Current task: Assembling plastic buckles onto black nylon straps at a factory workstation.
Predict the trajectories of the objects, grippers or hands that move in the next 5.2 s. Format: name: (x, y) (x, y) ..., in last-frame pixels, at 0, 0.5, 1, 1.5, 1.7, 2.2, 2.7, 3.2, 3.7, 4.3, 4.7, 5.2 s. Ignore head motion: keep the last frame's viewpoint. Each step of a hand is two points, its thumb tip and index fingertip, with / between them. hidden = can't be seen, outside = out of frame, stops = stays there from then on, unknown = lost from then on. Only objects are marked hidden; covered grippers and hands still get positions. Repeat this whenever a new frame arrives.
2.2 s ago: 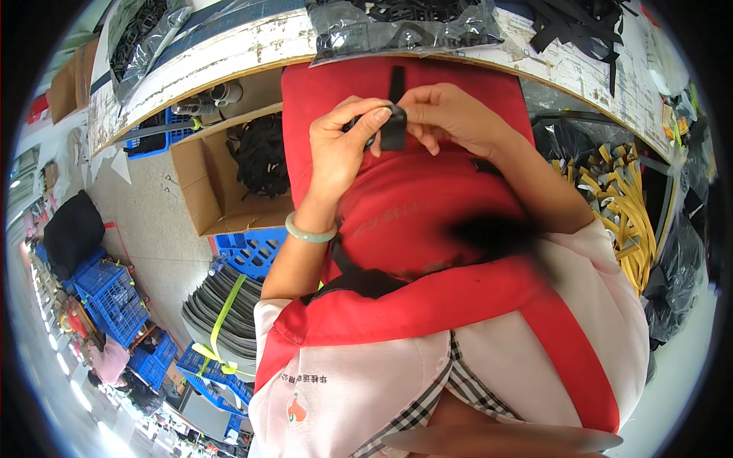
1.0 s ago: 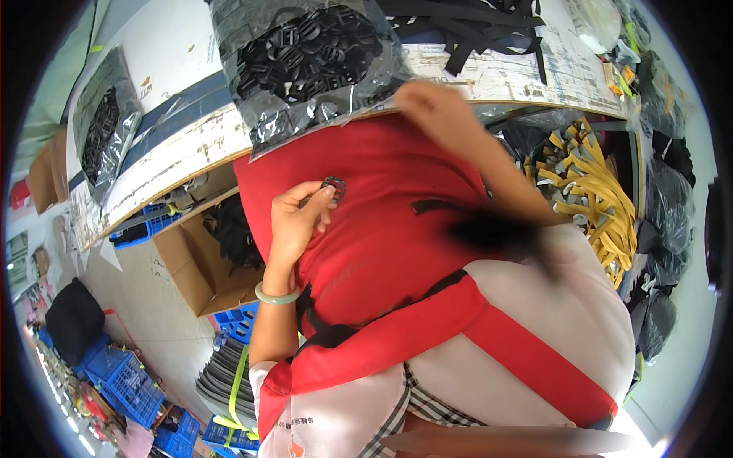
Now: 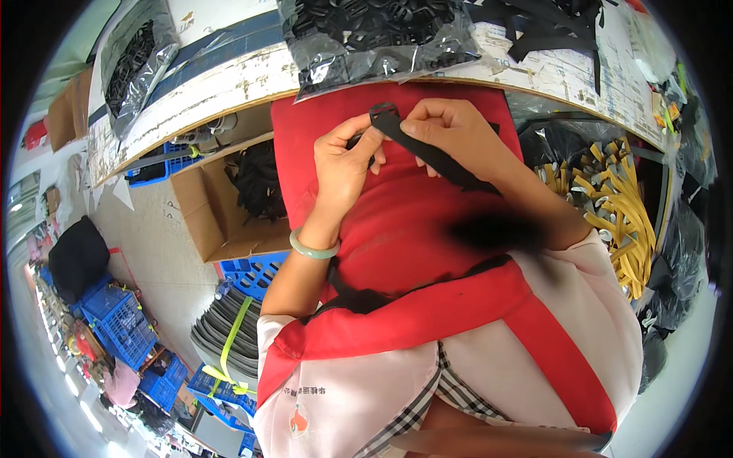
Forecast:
black nylon strap: (435, 158) (430, 151) (408, 156) (359, 122) (364, 124) (269, 202) hidden hidden hidden hidden hidden hidden
black plastic buckle: (384, 113) (371, 112) (368, 114) (366, 115) (366, 117) (208, 237) hidden hidden hidden hidden hidden hidden
black nylon strap: hidden hidden hidden hidden hidden hidden (473, 10) (408, 101) (418, 141) (425, 136) (415, 164) (403, 169)
black plastic buckle: hidden hidden hidden hidden hidden hidden hidden (369, 131) (372, 135) (361, 147) (363, 164) (358, 163)
handful of black plastic buckles: (357, 141) (348, 146) (345, 157) (336, 146) (334, 144) (199, 258) (297, 187) (350, 148) (348, 164) (353, 178) (351, 193) (351, 192)
left hand: (380, 127)/(386, 116) (373, 129)/(367, 114) (358, 123)/(366, 120) (359, 122)/(361, 116) (359, 125)/(361, 114) (190, 233)/(193, 223) (289, 159)/(291, 148) (365, 138)/(357, 108) (366, 152)/(362, 117) (362, 149)/(378, 150) (353, 160)/(370, 168) (354, 161)/(368, 169)
right hand: (407, 128)/(407, 137) (395, 111)/(388, 124) (381, 114)/(375, 117) (387, 130)/(385, 114) (377, 114)/(375, 110) (433, 76)/(431, 78) (475, 9)/outside (412, 101)/(404, 88) (378, 122)/(387, 136) (387, 117)/(386, 125) (380, 156)/(386, 165) (365, 160)/(369, 167)

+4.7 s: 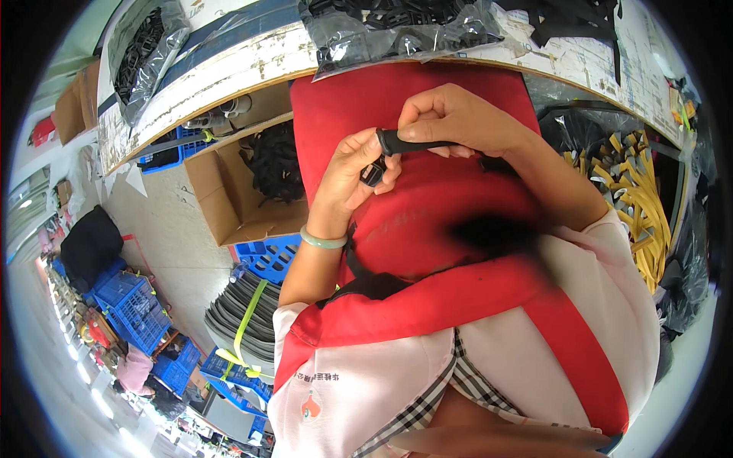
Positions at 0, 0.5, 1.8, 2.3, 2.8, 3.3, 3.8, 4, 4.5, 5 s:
black nylon strap: (441, 144) (428, 149) (393, 126) (383, 143) hidden hidden hidden hidden hidden hidden
black plastic buckle: (386, 142) (381, 141) (380, 111) (381, 124) hidden hidden hidden hidden hidden hidden
black nylon strap: hidden hidden hidden hidden outside (426, 155) (438, 144) (437, 145) (413, 130) (384, 116)
black plastic buckle: hidden hidden hidden hidden hidden (362, 109) (367, 107) (363, 101) (376, 105) (375, 104)
handful of black plastic buckles: (373, 172) (373, 171) (349, 138) (342, 152) (245, 191) (351, 153) (347, 147) (345, 140) (350, 157) hidden
left hand: (376, 138)/(393, 146) (377, 139)/(391, 148) (377, 121)/(376, 107) (364, 145)/(368, 138) (240, 181)/(234, 167) (349, 117)/(363, 112) (372, 125)/(369, 106) (368, 118)/(363, 99) (355, 115)/(367, 106) (366, 114)/(369, 103)
right hand: (404, 134)/(411, 144) (390, 138)/(393, 145) (390, 115)/(399, 111) (390, 109)/(390, 119) (525, 7)/outside (387, 124)/(384, 125) (387, 112)/(392, 129) (388, 96)/(388, 116) (385, 101)/(380, 108) (394, 124)/(413, 132)

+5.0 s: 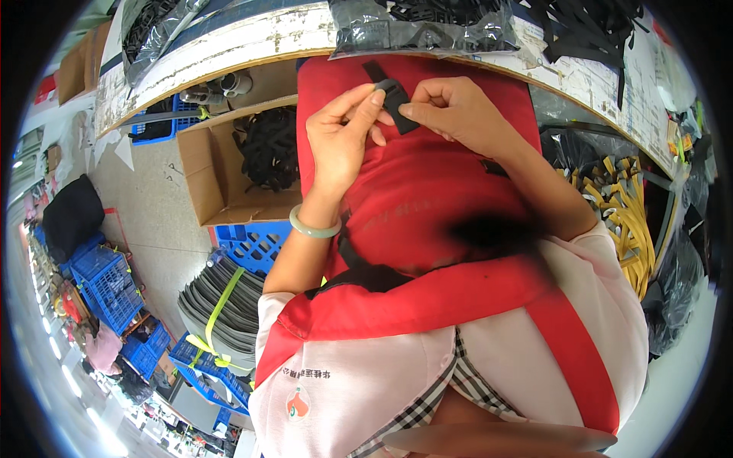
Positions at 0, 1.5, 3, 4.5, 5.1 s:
black nylon strap: hidden outside (425, 133) (388, 109) (380, 131)
black plastic buckle: hidden (342, 109) (370, 101) (378, 92) (379, 115)
left hand: (377, 99)/(381, 89) (340, 126)/(343, 98) (373, 116)/(373, 97) (369, 101)/(368, 89) (362, 122)/(366, 110)
right hand: (406, 112)/(422, 122) outside (398, 105)/(402, 120) (390, 105)/(407, 118) (382, 98)/(388, 115)

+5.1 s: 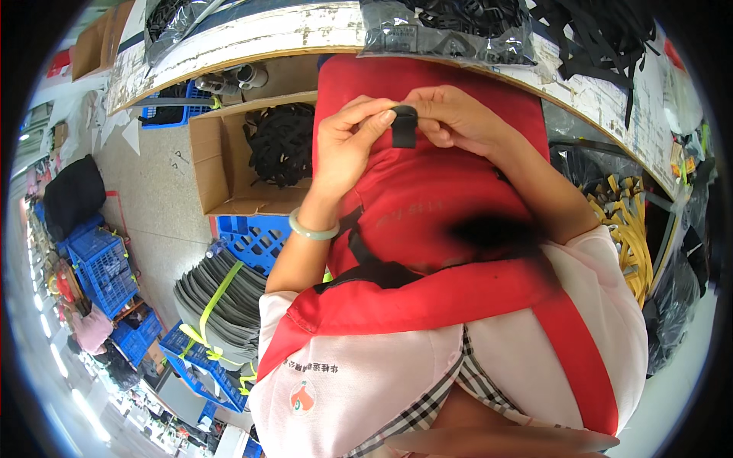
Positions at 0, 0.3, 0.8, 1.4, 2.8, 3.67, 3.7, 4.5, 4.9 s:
black nylon strap: (404, 129) (309, 114) hidden hidden hidden hidden hidden hidden hidden
black plastic buckle: (404, 113) (237, 168) hidden hidden hidden hidden hidden hidden hidden
black nylon strap: hidden hidden hidden hidden outside (482, 96) (476, 95) (457, 127) (437, 119)
black plastic buckle: hidden hidden hidden hidden (466, 92) (458, 57) (458, 60) (433, 74) (436, 65)
handful of black plastic buckles: hidden hidden outside outside (442, 111) (437, 90) (436, 93) (401, 99) (400, 101)
left hand: (388, 118)/(392, 108) (234, 169)/(228, 151) (456, 10)/outside outside (459, 86)/(463, 103) (453, 62)/(469, 69) (454, 67)/(468, 72) (430, 87)/(430, 74) (425, 93)/(428, 76)
right hand: (410, 97)/(413, 115) (421, 86)/(421, 96) (409, 127)/(410, 133) (409, 117)/(411, 124) outside (488, 104)/(483, 94) (484, 104)/(478, 92) (459, 71)/(447, 84) (449, 71)/(437, 74)

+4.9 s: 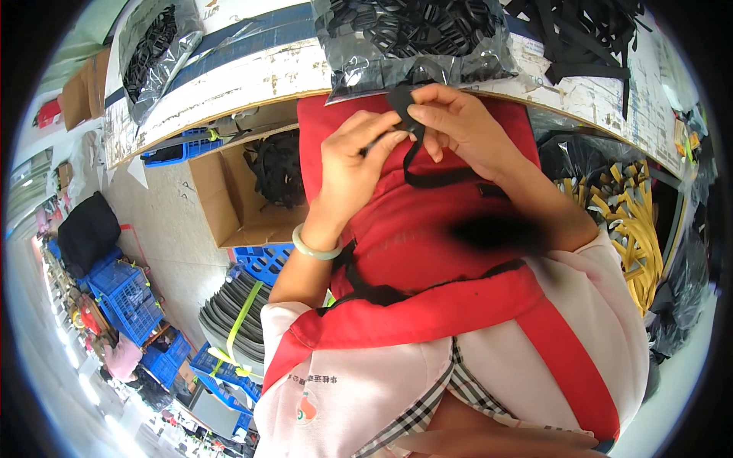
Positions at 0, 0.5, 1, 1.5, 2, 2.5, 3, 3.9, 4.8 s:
black nylon strap: (410, 160) (400, 135) (385, 171) hidden hidden hidden hidden hidden hidden
black plastic buckle: (402, 101) (387, 113) (388, 150) hidden hidden hidden hidden hidden hidden
black nylon strap: hidden hidden hidden hidden (521, 2) (416, 120) (420, 173) (415, 154) (392, 155)
black plastic buckle: hidden hidden hidden hidden hidden (397, 148) (369, 131) (380, 137) (383, 139)
handful of black plastic buckles: (372, 144) (363, 141) (351, 158) (250, 231) (345, 181) (361, 181) (349, 164) (362, 169) (360, 170)
left hand: (396, 133)/(396, 115) (380, 116)/(384, 110) (374, 152)/(381, 147) (240, 206)/(233, 188) (367, 170)/(355, 127) (395, 179)/(384, 129) (372, 144)/(374, 138) stops
right hand: (416, 108)/(406, 109) (413, 141)/(427, 147) (399, 132)/(400, 144) outside (529, 3)/outside (397, 144)/(400, 147) (395, 138)/(396, 152) (391, 125)/(379, 128) (393, 135)/(403, 149)

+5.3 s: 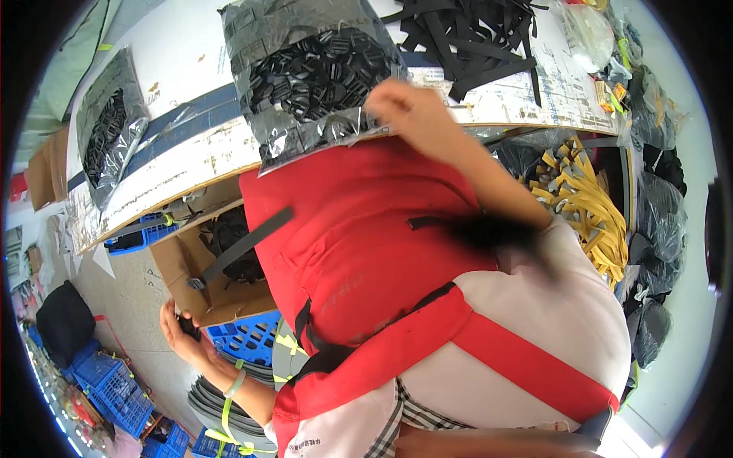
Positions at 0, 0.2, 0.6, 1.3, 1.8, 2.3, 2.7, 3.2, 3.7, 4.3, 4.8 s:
black nylon strap: hidden (398, 20) (404, 42) (326, 179) (343, 208) (342, 214) (344, 212) (311, 202) (311, 206) (309, 207) (217, 272)
black plastic buckle: hidden hidden hidden (290, 194) (295, 190) (290, 182) (297, 190) (295, 192) (299, 194) (306, 202) (173, 287)
handful of black plastic buckles: (189, 327) (225, 282) (263, 234) (285, 231) (286, 226) (282, 219) (286, 219) (291, 229) (286, 228) (288, 233) (194, 318)
left hand: (172, 304)/(171, 295) (211, 262)/(204, 249) (276, 221)/(254, 191) (279, 200)/(296, 199) (304, 204)/(299, 189) (293, 198)/(285, 183) (298, 202)/(298, 190) (291, 197)/(296, 191) (299, 202)/(297, 192) (296, 211)/(297, 200) (173, 303)/(175, 290)
right hand: (374, 106)/(373, 106) (408, 26)/(399, 16) (385, 36)/(377, 30) (308, 173)/(306, 173) (310, 184)/(310, 198) (307, 173)/(305, 186) (307, 177)/(300, 186) (313, 201)/(328, 204) (311, 192)/(323, 200) (312, 189)/(313, 199) (394, 133)/(393, 126)

